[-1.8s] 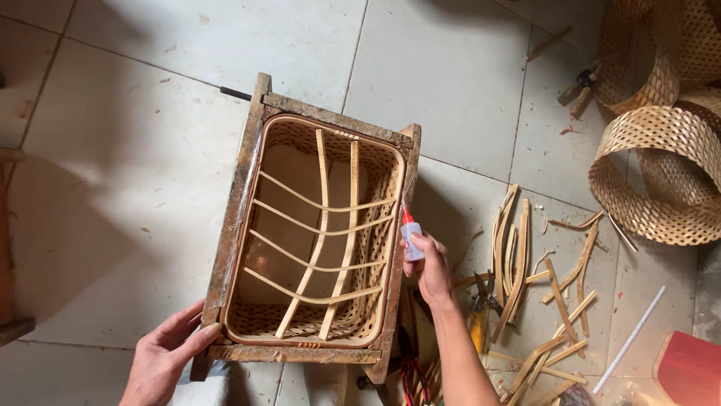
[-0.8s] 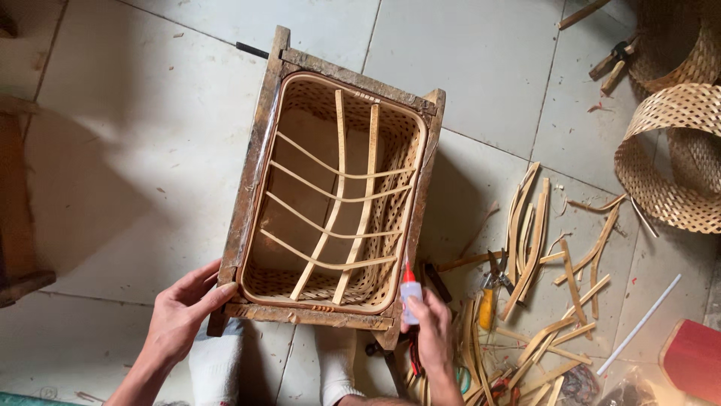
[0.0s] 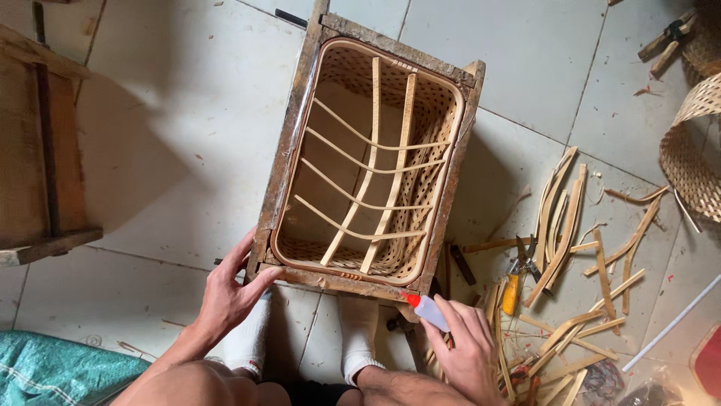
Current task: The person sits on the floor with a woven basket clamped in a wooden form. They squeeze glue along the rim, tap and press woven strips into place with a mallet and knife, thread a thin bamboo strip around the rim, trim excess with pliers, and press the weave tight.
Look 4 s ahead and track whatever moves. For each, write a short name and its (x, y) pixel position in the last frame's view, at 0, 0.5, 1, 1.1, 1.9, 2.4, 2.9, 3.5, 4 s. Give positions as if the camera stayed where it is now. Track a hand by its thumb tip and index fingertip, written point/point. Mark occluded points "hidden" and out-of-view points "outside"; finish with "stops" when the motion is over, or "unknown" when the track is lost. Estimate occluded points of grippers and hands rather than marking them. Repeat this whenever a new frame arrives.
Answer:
woven basket in wooden form: (367, 164) (367, 163) (371, 165) (371, 164) (377, 164) (378, 163) (376, 163) (355, 185) (355, 184)
glue bottle with red cap: (429, 311) (437, 308) (409, 303) (409, 303) (381, 293) (365, 286) (374, 283) (493, 171) (491, 167)
left hand: (278, 270)/(257, 227) (278, 268)/(258, 225) (283, 269)/(262, 224) (284, 269)/(263, 224) (288, 266)/(266, 222) (289, 263)/(266, 221) (285, 265)/(265, 224) (268, 68)/(277, 87) (297, 17)/(319, 54)
right hand: (425, 323)/(439, 296) (436, 321)/(446, 294) (411, 315)/(418, 288) (415, 314)/(420, 286) (389, 305)/(391, 277) (373, 299)/(376, 272) (382, 291)/(383, 265) (487, 172)/(493, 166) (474, 148)/(469, 156)

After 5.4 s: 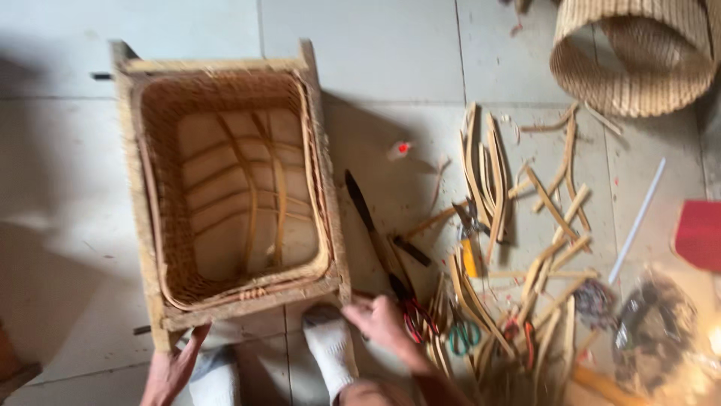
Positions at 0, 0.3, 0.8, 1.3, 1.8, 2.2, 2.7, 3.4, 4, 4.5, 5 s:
woven basket in wooden form: (233, 189) (225, 180) (217, 175) (246, 169) (276, 160) (283, 161) (281, 162) (287, 171) (283, 169) (296, 164) (290, 163)
knife with long wooden handle: (368, 221) (368, 221) (368, 221) (371, 204) (372, 307) (372, 277) (381, 283) (402, 301) (411, 296) (273, 330) (249, 340)
left hand: (212, 326)/(195, 312) (186, 344)/(194, 341) (276, 305)/(263, 271) (288, 296)/(271, 257) (327, 286)/(323, 264) (327, 280)/(333, 258) (327, 280)/(331, 257) (333, 285)/(338, 258) (337, 286)/(343, 251) (212, 291)/(210, 268) (233, 282)/(198, 252)
right hand: (352, 314)/(359, 308) (442, 312)/(446, 307) (448, 268)/(450, 259) (366, 192)/(372, 190) (380, 321)/(375, 280) (384, 282)/(378, 262) (394, 287)/(373, 259) (392, 277)/(386, 258) (409, 280)/(403, 259) (291, 331)/(271, 296) (272, 334)/(256, 297)

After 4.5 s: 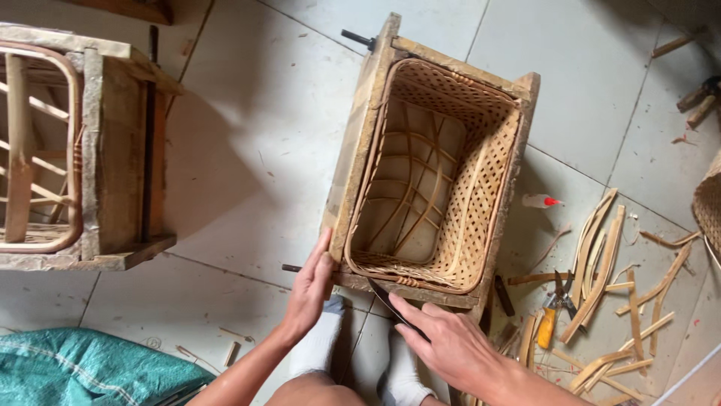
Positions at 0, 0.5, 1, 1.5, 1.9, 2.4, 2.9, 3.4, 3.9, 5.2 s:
knife with long wooden handle: (426, 336) (396, 333) (478, 226) (410, 119) (339, 75) (505, 38) (521, 12) (508, 9) outside (425, 12)
left hand: (327, 256)/(325, 233) (357, 261)/(334, 219) (364, 255)/(353, 215) (361, 252)/(355, 213) (357, 228)/(332, 178) (387, 166)/(341, 120) (382, 151)/(359, 107) (360, 166)/(358, 113) (363, 162)/(358, 104) (393, 154)/(343, 117)
right hand: (403, 334)/(391, 292) (382, 327)/(376, 286) (458, 231)/(412, 203) (393, 168)/(401, 157) (361, 119)/(378, 117) (466, 73)/(437, 69) (448, 47)/(457, 48) (444, 54)/(457, 57) (441, 37)/(441, 39) (405, 91)/(423, 77)

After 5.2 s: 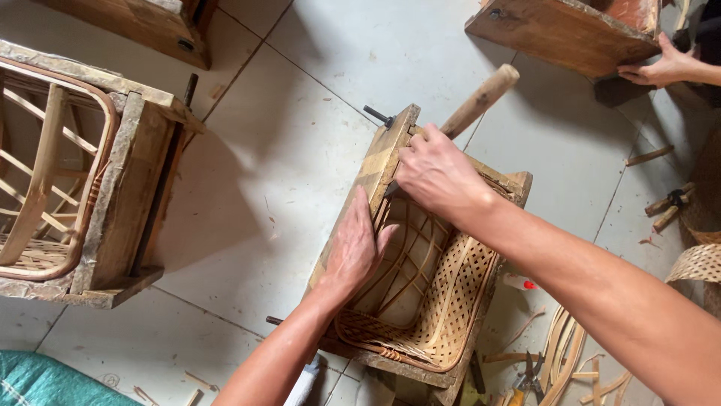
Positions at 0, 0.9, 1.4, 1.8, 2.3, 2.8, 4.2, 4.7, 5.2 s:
woven basket in wooden form: (415, 254) (416, 250) (414, 250) (415, 257) (409, 263) (397, 264) (405, 255) (413, 255) (414, 251)
knife with long wooden handle: (448, 131) (449, 141) (455, 96) (594, 268) (593, 221) (583, 233) (565, 321) (495, 405) outside
left hand: (396, 226)/(355, 185) (395, 227)/(357, 183) (373, 228)/(360, 190) (377, 218)/(355, 180) (463, 198)/(468, 136) (459, 193)/(443, 164) (476, 289)/(467, 269) (386, 214)/(345, 174) (388, 215)/(354, 177)
right hand: (417, 177)/(434, 169) (421, 180)/(434, 171) (421, 140)/(433, 140) (551, 238)/(552, 237) (527, 210)/(524, 206) (534, 218)/(528, 225) (532, 264)/(531, 276) (482, 382)/(479, 377) (485, 397)/(502, 384)

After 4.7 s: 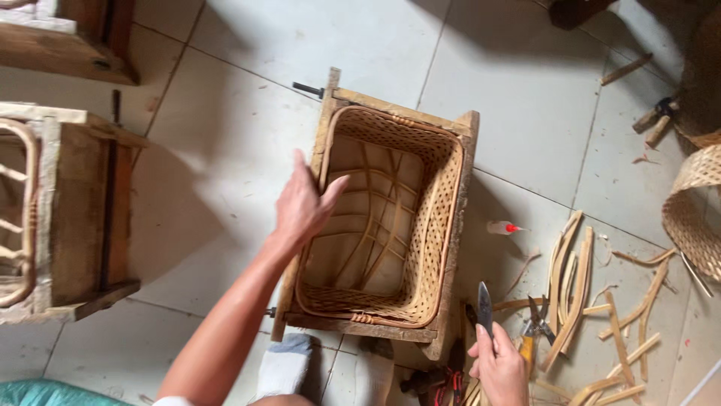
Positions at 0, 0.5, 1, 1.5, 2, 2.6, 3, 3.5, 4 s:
woven basket in wooden form: (377, 217) (377, 213) (379, 212) (384, 209) (381, 212) (371, 208) (346, 196) (316, 176) (314, 197)
knife with long wooden handle: (492, 350) (506, 370) hidden hidden hidden (497, 391) stops
left hand: (340, 181)/(291, 150) (341, 181)/(301, 151) (338, 330)/(344, 301) (342, 330)/(348, 303) (341, 333)/(351, 293) (347, 334)/(359, 286) (292, 298)/(308, 281) (345, 263)/(334, 233) (280, 295)/(277, 264)
right hand: (478, 330)/(477, 327) (493, 347)/(511, 332) (451, 278)/(491, 258) (436, 252)/(457, 243) (487, 286)/(478, 277) (432, 321)/(427, 330) (387, 334)/(380, 318) (413, 376)/(411, 361) outside

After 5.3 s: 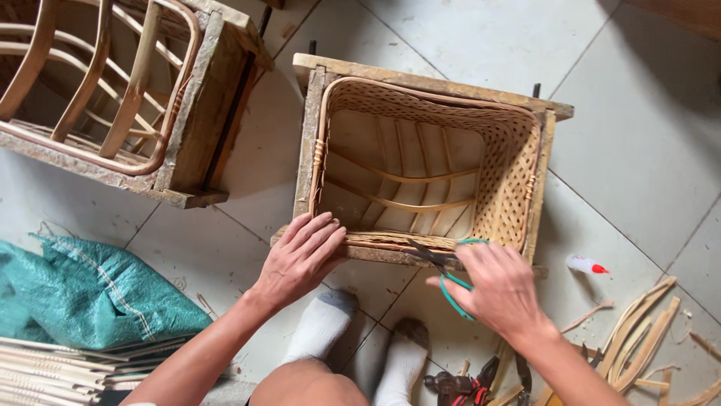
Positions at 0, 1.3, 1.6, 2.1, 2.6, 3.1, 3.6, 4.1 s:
scissors with teal handles: (451, 268) (418, 255) (448, 238) (523, 312) (487, 276) (481, 272) (556, 292) (517, 339)
left hand: (343, 258)/(342, 229) (339, 259)/(340, 231) (341, 261)/(339, 226) (398, 268)/(401, 252) (398, 272)/(399, 245) (399, 272)/(401, 246) (410, 270)/(419, 233) (400, 234)/(412, 194)
right hand: (435, 284)/(464, 258) (402, 270)/(432, 255) (437, 254)/(460, 237) (501, 314)/(532, 299) (467, 285)/(500, 272) (462, 281)/(494, 271) (529, 282)/(560, 303) (509, 323)/(519, 330)

